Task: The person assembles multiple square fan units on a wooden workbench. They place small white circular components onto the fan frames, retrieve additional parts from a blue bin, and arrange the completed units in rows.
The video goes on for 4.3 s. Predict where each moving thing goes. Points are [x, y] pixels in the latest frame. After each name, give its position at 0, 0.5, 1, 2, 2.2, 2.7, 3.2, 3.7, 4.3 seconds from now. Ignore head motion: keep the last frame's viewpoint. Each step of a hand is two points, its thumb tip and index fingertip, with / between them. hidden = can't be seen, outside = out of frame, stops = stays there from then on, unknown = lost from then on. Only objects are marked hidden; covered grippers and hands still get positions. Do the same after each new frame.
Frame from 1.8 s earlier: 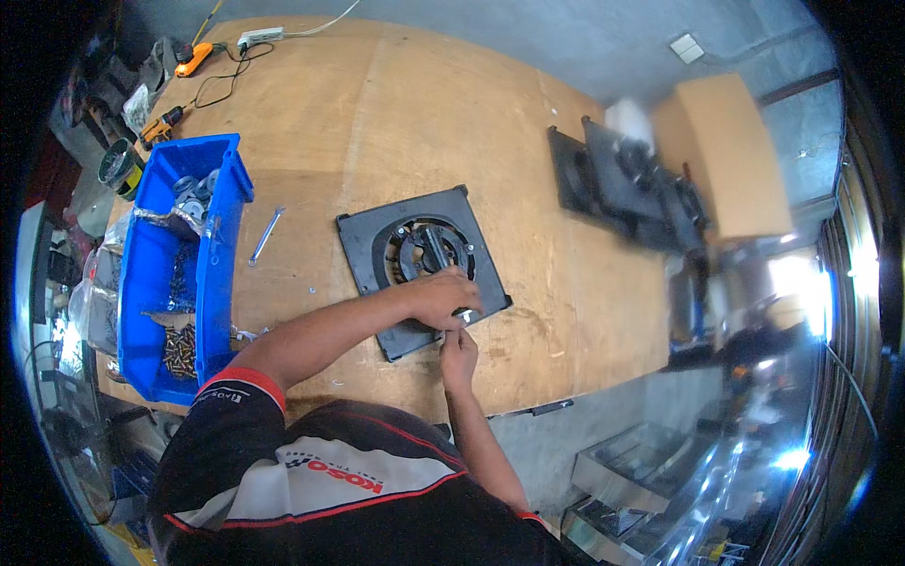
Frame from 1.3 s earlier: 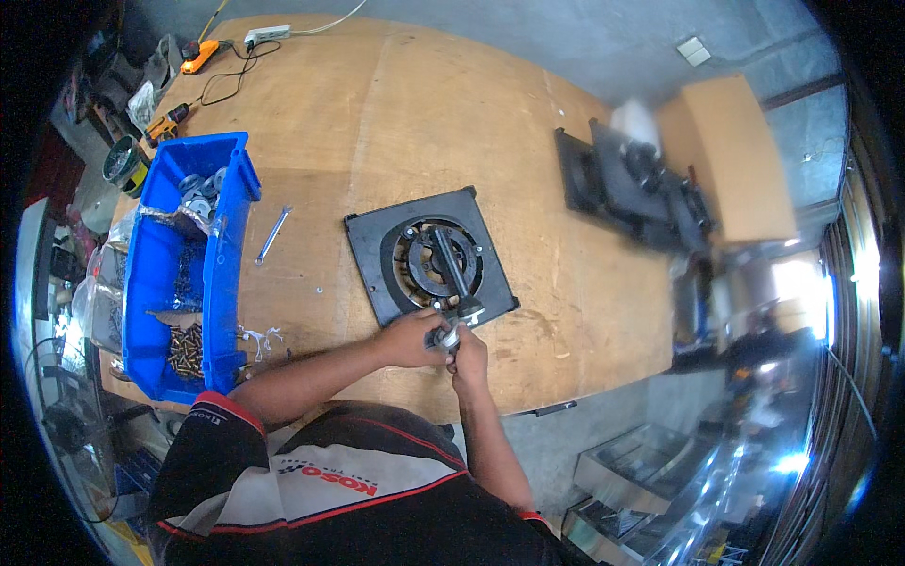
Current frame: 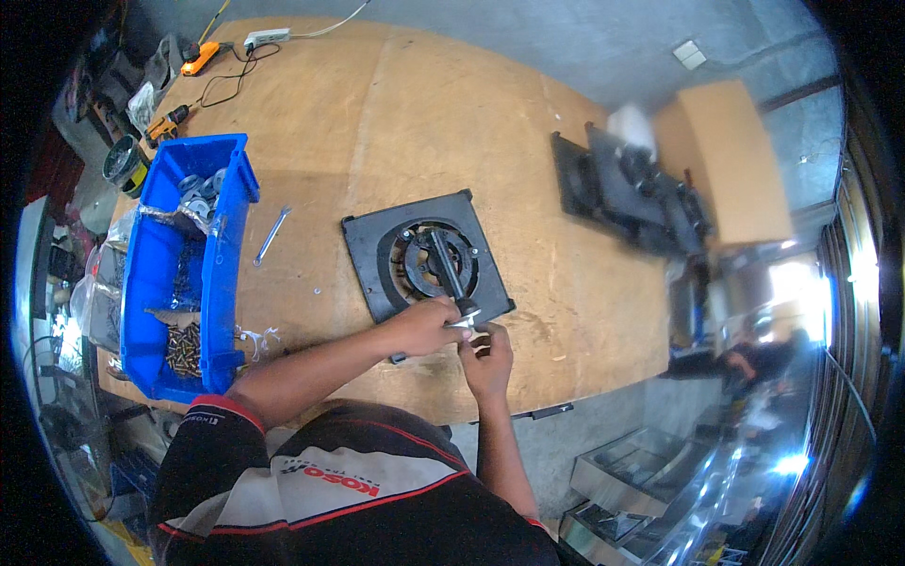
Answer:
white thread seal tape roll: [461, 324] [501, 311] [488, 308] [456, 324] [449, 325] [446, 326] [453, 333] [482, 319] [480, 312]
left hand: [465, 338]/[452, 330] [492, 317]/[487, 305] [463, 329]/[473, 319] [451, 339]/[438, 320] [450, 339]/[438, 324] [446, 342]/[433, 328] [448, 349]/[436, 331] [482, 328]/[467, 313] [465, 317]/[474, 306]
right hand: [464, 336]/[478, 328] [499, 312]/[505, 307] [483, 316]/[492, 309] [453, 325]/[445, 328] [447, 328]/[436, 334] [462, 333]/[461, 331] [459, 333]/[472, 316] [474, 327]/[488, 311] [477, 316]/[471, 312]

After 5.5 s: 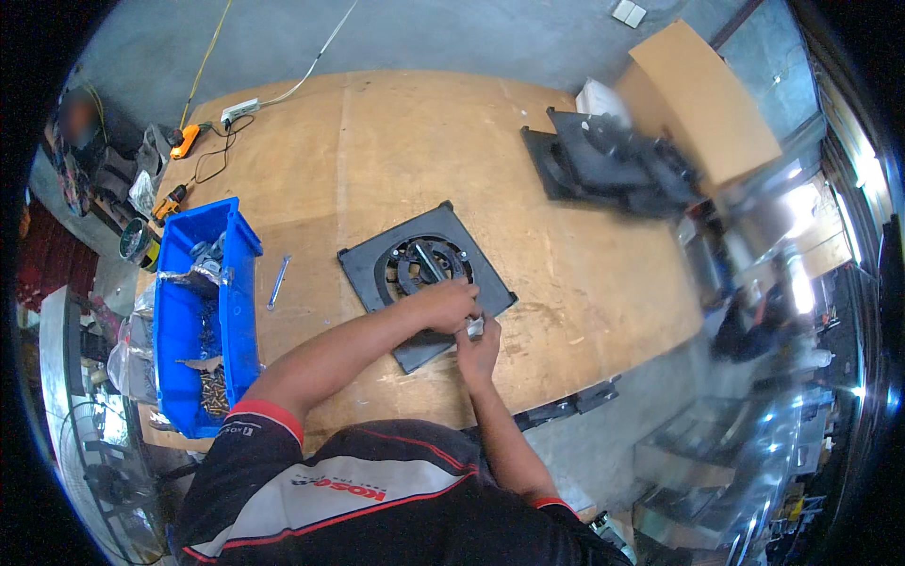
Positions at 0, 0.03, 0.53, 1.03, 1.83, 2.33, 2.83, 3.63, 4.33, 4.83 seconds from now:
white thread seal tape roll: [475, 327] [473, 327] [455, 330] [455, 333] [487, 300] [458, 323] [440, 335] [425, 336] [393, 363] [469, 334]
left hand: [462, 329]/[469, 318] [461, 327]/[468, 317] [460, 318]/[470, 310] [460, 318]/[470, 308] [464, 322]/[472, 294] [456, 320]/[472, 303] [455, 315]/[467, 312] [449, 313]/[458, 314] [444, 316]/[453, 309] [439, 324]/[471, 304]
right hand: [457, 325]/[486, 309] [457, 324]/[483, 309] [458, 321]/[462, 317] [468, 317]/[462, 309] [475, 312]/[480, 291] [455, 321]/[454, 325] [455, 319]/[447, 315] [438, 318]/[431, 314] [396, 367]/[393, 359] [458, 336]/[474, 321]

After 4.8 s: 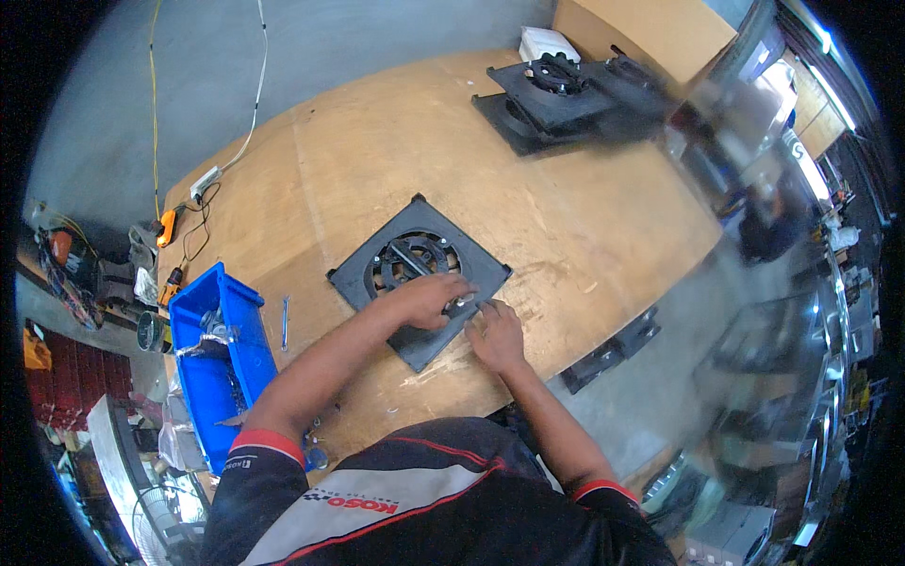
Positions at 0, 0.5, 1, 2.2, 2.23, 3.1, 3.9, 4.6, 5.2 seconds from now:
white thread seal tape roll: [477, 320] [485, 317] hidden hidden hidden [498, 341] stops
black square burner unit: [417, 273] [417, 273] [417, 273] [417, 273] [417, 273] [430, 277] [674, 414] [585, 338] [581, 344]
left hand: [444, 319]/[469, 290] [382, 362]/[378, 332] [382, 385]/[379, 362] [372, 395]/[366, 374] [373, 394]/[368, 373] [369, 387]/[365, 363] [643, 283]/[648, 270] [657, 292]/[661, 274] [653, 301]/[657, 280]
right hand: [467, 325]/[479, 305] [469, 315]/[485, 306] [461, 306]/[467, 302] [467, 300]/[465, 302] [469, 298]/[465, 301] [437, 281]/[435, 264] [667, 433]/[671, 421] [582, 345]/[578, 345] [569, 346]/[571, 337]

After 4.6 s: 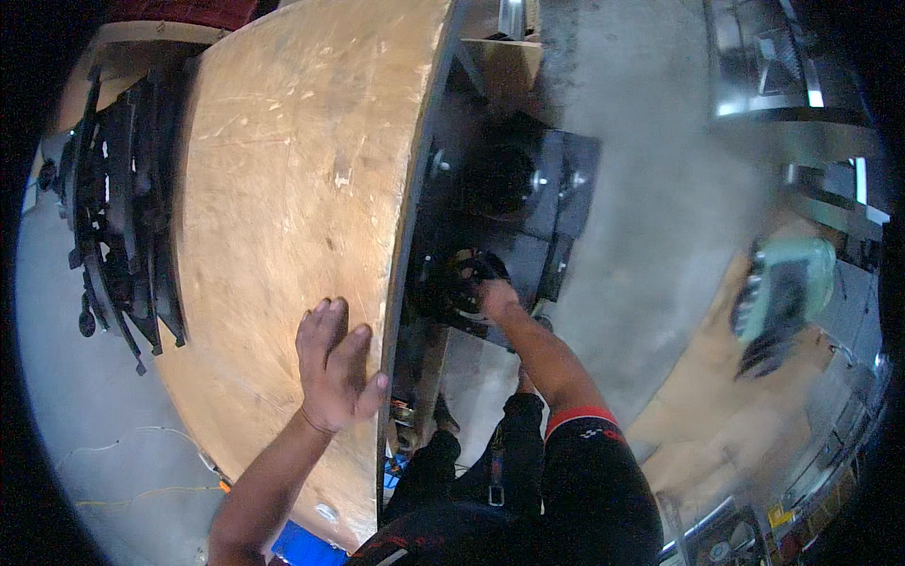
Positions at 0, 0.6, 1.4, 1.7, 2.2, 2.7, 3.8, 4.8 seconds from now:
left hand: [381, 374]/[360, 327] [393, 386]/[369, 335] [339, 488]/[304, 463] [332, 544]/[322, 541] [326, 551]/[323, 551] [326, 550]/[325, 548] stops
right hand: [483, 302]/[483, 298] [479, 297]/[476, 278] unknown

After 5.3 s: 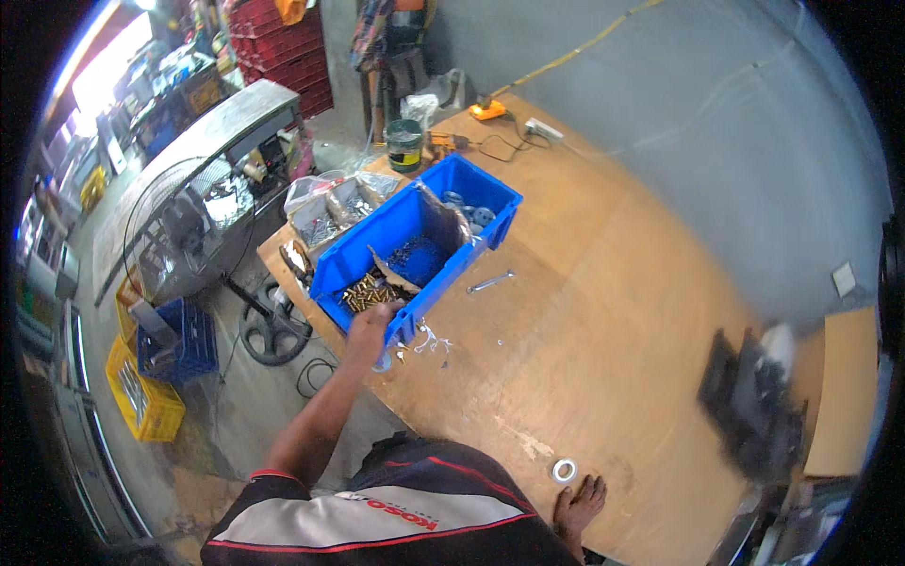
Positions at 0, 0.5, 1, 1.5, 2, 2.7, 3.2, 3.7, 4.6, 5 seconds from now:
white thread seal tape roll: [564, 470] [564, 470] [564, 470] [564, 470] [564, 470] [563, 469] [595, 487] stops
black square burner unit: [749, 385] [749, 385] [749, 385] [749, 385] [749, 385] [749, 385] [749, 385] [749, 385] [756, 382] [677, 382]
left hand: [396, 306]/[401, 304] [381, 304]/[386, 296] [386, 306]/[389, 299] [447, 262]/[445, 258] [407, 243]/[407, 243] [410, 244]/[406, 240] [420, 207]/[423, 192] [738, 381]/[743, 367] [760, 372]/[757, 352] [675, 380]/[678, 337]
right hand: [567, 490]/[592, 478] [575, 490]/[595, 481] [578, 490]/[595, 482] [577, 495]/[598, 489] [559, 481]/[580, 477] [542, 463]/[566, 456] [588, 487]/[608, 486] [757, 477]/[765, 474] [789, 436]/[791, 435] [791, 439]/[797, 436]

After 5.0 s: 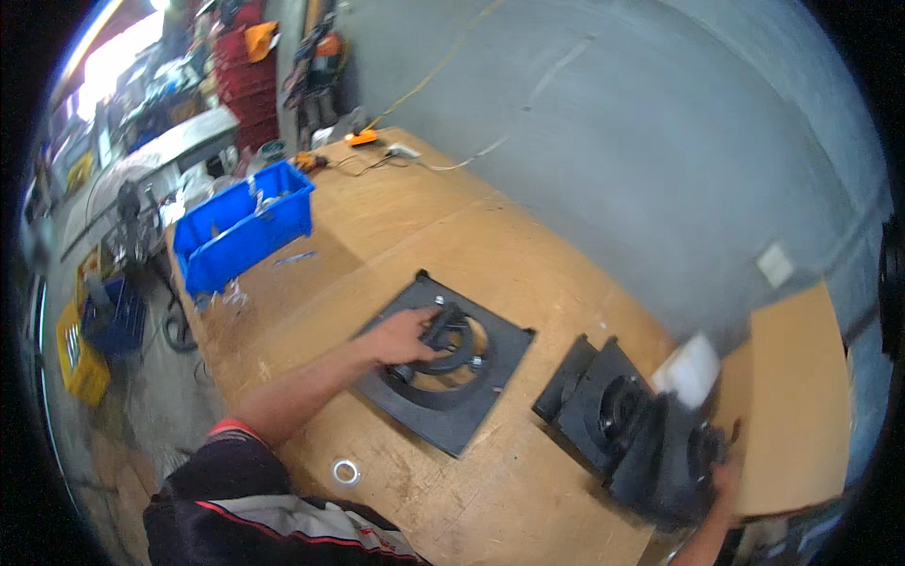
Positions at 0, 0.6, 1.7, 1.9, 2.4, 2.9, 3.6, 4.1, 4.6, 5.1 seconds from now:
black square burner unit: [443, 359] [285, 320] stops
black square burner unit: [689, 460] [611, 443] [378, 406] [385, 408] [386, 410] [387, 403] stops
black square burner unit: [643, 460] hidden [663, 461] [656, 462] [639, 515] outside outside outside outside outside
black square burner unit: [608, 408] [608, 408] [608, 408] [608, 408] [608, 408] [609, 407] [513, 476] [466, 500] [476, 511] [477, 515]
left hand: [436, 354]/[448, 309] [269, 327]/[282, 292] [373, 385]/[385, 368] [452, 449]/[469, 434] [464, 419]/[475, 399] [629, 416]/[634, 375] [494, 487]/[514, 439] [465, 508]/[484, 464] [478, 532]/[497, 490] [574, 450]/[581, 427]
right hand: [718, 468]/[729, 462] [620, 456]/[644, 447] [645, 475]/[658, 473] [673, 474]/[686, 473] [644, 542]/[667, 533] outside outside outside outside outside

